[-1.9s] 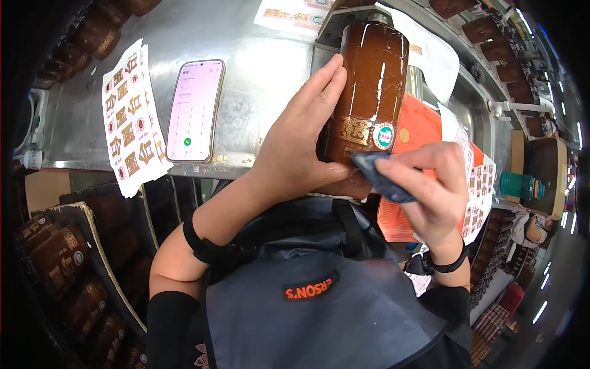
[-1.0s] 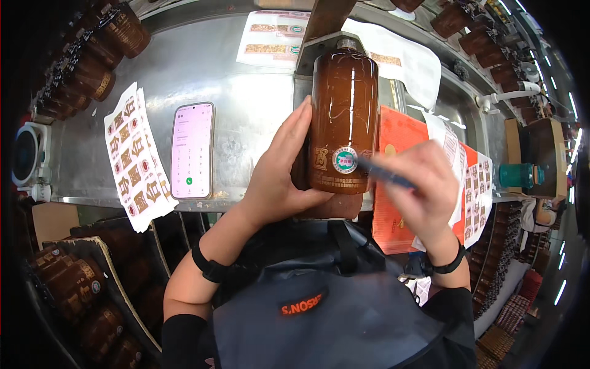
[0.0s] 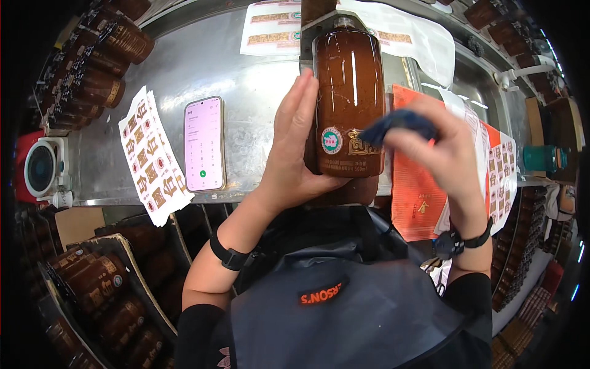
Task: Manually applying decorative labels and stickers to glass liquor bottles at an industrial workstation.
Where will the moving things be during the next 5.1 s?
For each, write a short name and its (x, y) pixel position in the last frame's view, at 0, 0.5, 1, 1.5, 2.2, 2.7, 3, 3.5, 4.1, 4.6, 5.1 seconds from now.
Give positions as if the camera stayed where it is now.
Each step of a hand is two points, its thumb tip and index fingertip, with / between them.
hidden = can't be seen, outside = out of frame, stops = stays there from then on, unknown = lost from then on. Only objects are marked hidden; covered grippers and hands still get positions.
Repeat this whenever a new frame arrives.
brown glass liquor bottle: (348, 101) (346, 101) (341, 102) (334, 104) (322, 104) (325, 105) (336, 102) (343, 102) (337, 104) (347, 105) (348, 96)
dark blue squeegee card: (396, 126) (425, 100) (426, 107) (428, 100) (365, 81) (492, 126) (484, 116) (487, 126) (469, 102) (488, 149) (420, 114)
large clear decal with gold text: hidden hidden hidden hidden hidden hidden hidden hidden (454, 84) (434, 108) (365, 104)
left hand: (353, 169)/(315, 78) (344, 168)/(316, 83) (335, 172)/(310, 96) (333, 172)/(317, 102) (327, 165)/(292, 101) (329, 170)/(293, 100) (341, 170)/(305, 84) (356, 176)/(321, 75) (341, 178)/(302, 87) (355, 169)/(313, 74) (366, 173)/(316, 73)
right hand: (393, 148)/(389, 127) (406, 128)/(409, 107) (406, 130)/(406, 114) (409, 121)/(409, 108) (373, 113)/(378, 105) (491, 99)/(482, 111) (475, 93)/(474, 105) (469, 115)/(470, 113) (460, 90)/(462, 89) (460, 98)/(453, 88) (380, 64)/(376, 57)

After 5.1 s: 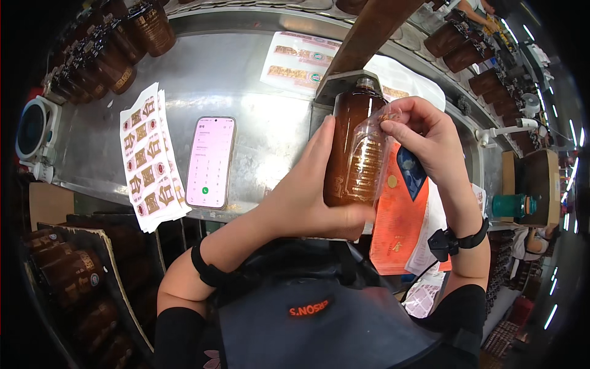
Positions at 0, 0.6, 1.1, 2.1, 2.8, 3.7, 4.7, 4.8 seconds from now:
dark blue squeegee card: (411, 170) (409, 166) (406, 162) (405, 156) (407, 155) (385, 150) (403, 174) (404, 178)
large clear decal with gold text: (368, 155) (362, 150) (359, 153) (367, 146) (365, 148) (346, 145) (370, 150) (371, 150)
left hand: (359, 213)/(332, 120) (365, 115)/(337, 99) (355, 96)/(342, 95) (358, 102)/(359, 102) (366, 122)/(362, 109) (349, 116)/(352, 115) (359, 126)/(360, 110) (371, 143)/(362, 111)
right hand: (388, 124)/(385, 116) (386, 120)/(389, 122) (384, 117)/(386, 120) (384, 111)/(375, 105) (385, 112)/(375, 108) (368, 109)/(360, 98) (385, 133)/(372, 117) (385, 137)/(377, 116)

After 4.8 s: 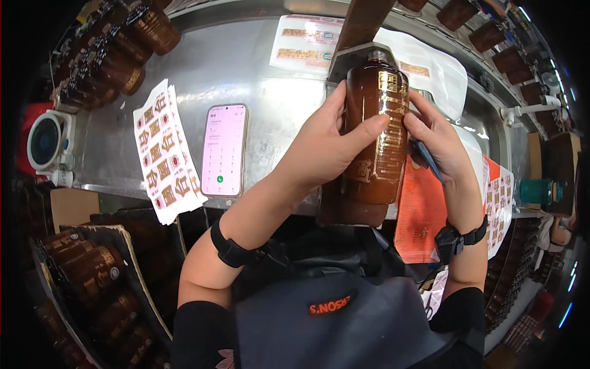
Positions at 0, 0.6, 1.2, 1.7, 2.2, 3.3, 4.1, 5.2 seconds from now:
brown glass liquor bottle: (374, 132) (374, 129) (371, 127) (377, 130) (371, 132) (372, 132) (375, 129) (376, 111)
dark blue squeegee card: (427, 158) (450, 122) (444, 106) (411, 112) (428, 108) hidden (451, 145) (469, 168)
large clear decal with gold text: (389, 127) (387, 125) (376, 125) (383, 131) (380, 131) hidden (397, 109) (416, 139)
left hand: (387, 119)/(376, 86) (387, 125)/(369, 86) (368, 100)/(330, 58) (376, 90)/(380, 61) (389, 94)/(391, 84) (352, 165)/(337, 107) (390, 145)/(344, 92) (386, 193)/(394, 193)
right hand: (402, 112)/(393, 91) (449, 80)/(421, 84) (462, 62)/(433, 80) (418, 86)/(403, 89) (432, 79)/(416, 81) (483, 116)/(486, 119) (418, 101)/(411, 98) (449, 116)/(436, 109)

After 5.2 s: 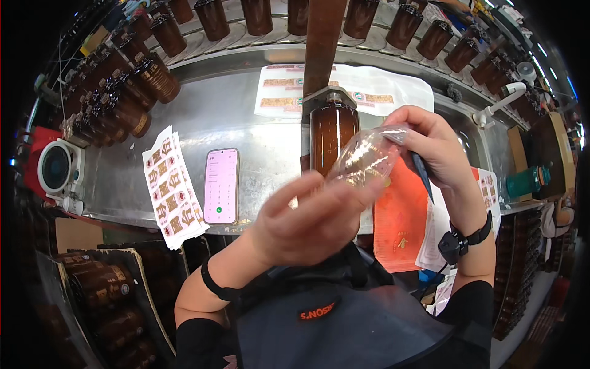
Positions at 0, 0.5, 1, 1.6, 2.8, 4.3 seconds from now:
brown glass liquor bottle: (334, 143) (335, 158) stops
dark blue squeegee card: (421, 173) (391, 159) (384, 153) (385, 159) (386, 162) (377, 166)
large clear decal with gold text: (367, 159) (350, 159) (345, 159) (341, 156) (348, 155) (340, 158)
left hand: (348, 205)/(352, 204) (349, 183)/(307, 123) (347, 165)/(309, 121) (328, 121)/(311, 111) (336, 147)/(333, 126) (340, 152)/(331, 128)
right hand: (395, 134)/(384, 131) (357, 128)/(360, 129) (351, 116)/(357, 120) (357, 118)/(357, 107) (355, 131)/(352, 117) (350, 130)/(345, 118)

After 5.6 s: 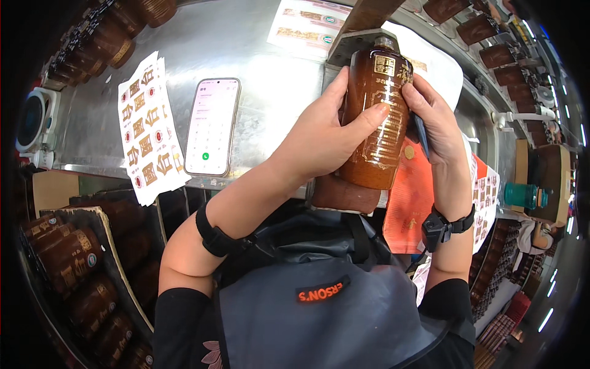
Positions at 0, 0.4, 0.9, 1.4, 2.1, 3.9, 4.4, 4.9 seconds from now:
dark blue squeegee card: (420, 135) (419, 135) (417, 136) (420, 131) (444, 63) (441, 40) (444, 82) (446, 28)
large clear decal with gold text: (387, 113) (384, 113) (383, 114) (381, 113) (373, 116) (396, 114) (385, 114) (384, 114)
right hand: (403, 85)/(391, 74) (402, 86)/(390, 72) (400, 87)/(388, 71) (416, 77)/(397, 72) (426, 64)/(423, 52) (437, 61)/(430, 47) (418, 125)/(411, 107) (418, 53)/(415, 42)

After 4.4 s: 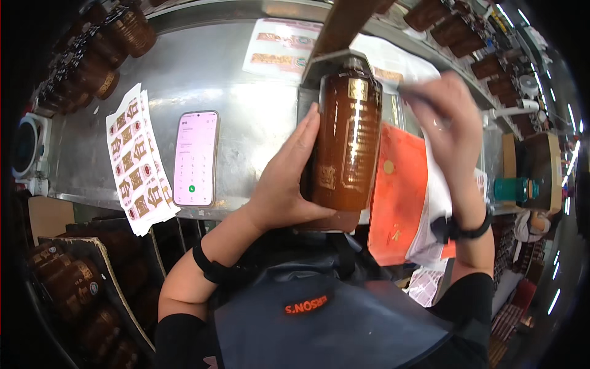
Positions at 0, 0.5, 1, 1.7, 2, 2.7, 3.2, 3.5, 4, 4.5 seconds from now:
brown glass liquor bottle: (347, 138) (348, 139) (347, 138) (340, 134) (311, 92) (347, 138) (339, 137) (339, 136) (334, 138) (343, 141)
dark blue squeegee card: (417, 98) (418, 41) (355, 267) (349, 269) (423, 243) (479, 215) (475, 195) (477, 185) (456, 143) (450, 143)
large clear decal with gold text: (360, 135) (360, 135) (354, 136) (340, 130) hidden hidden hidden hidden hidden hidden
small clear decal with gold characters: hidden hidden hidden hidden hidden hidden (471, 175) (466, 170) (438, 125) (429, 128)
left hand: (336, 201)/(319, 112) (333, 204)/(322, 112) (334, 202)/(320, 111) (329, 197)/(314, 109) (301, 188)/(282, 117) (341, 205)/(318, 120) (329, 195)/(328, 121) (333, 196)/(324, 121) (333, 198)/(316, 122) (330, 203)/(319, 120)
right hand: (392, 144)/(385, 127) (389, 71)/(386, 59) (375, 227)/(361, 223) (362, 228)/(355, 231) (352, 110)/(358, 106) (477, 190)/(474, 203) (466, 181)/(471, 171) (464, 171)/(465, 167) (454, 129)/(460, 133) (447, 131)/(448, 127)

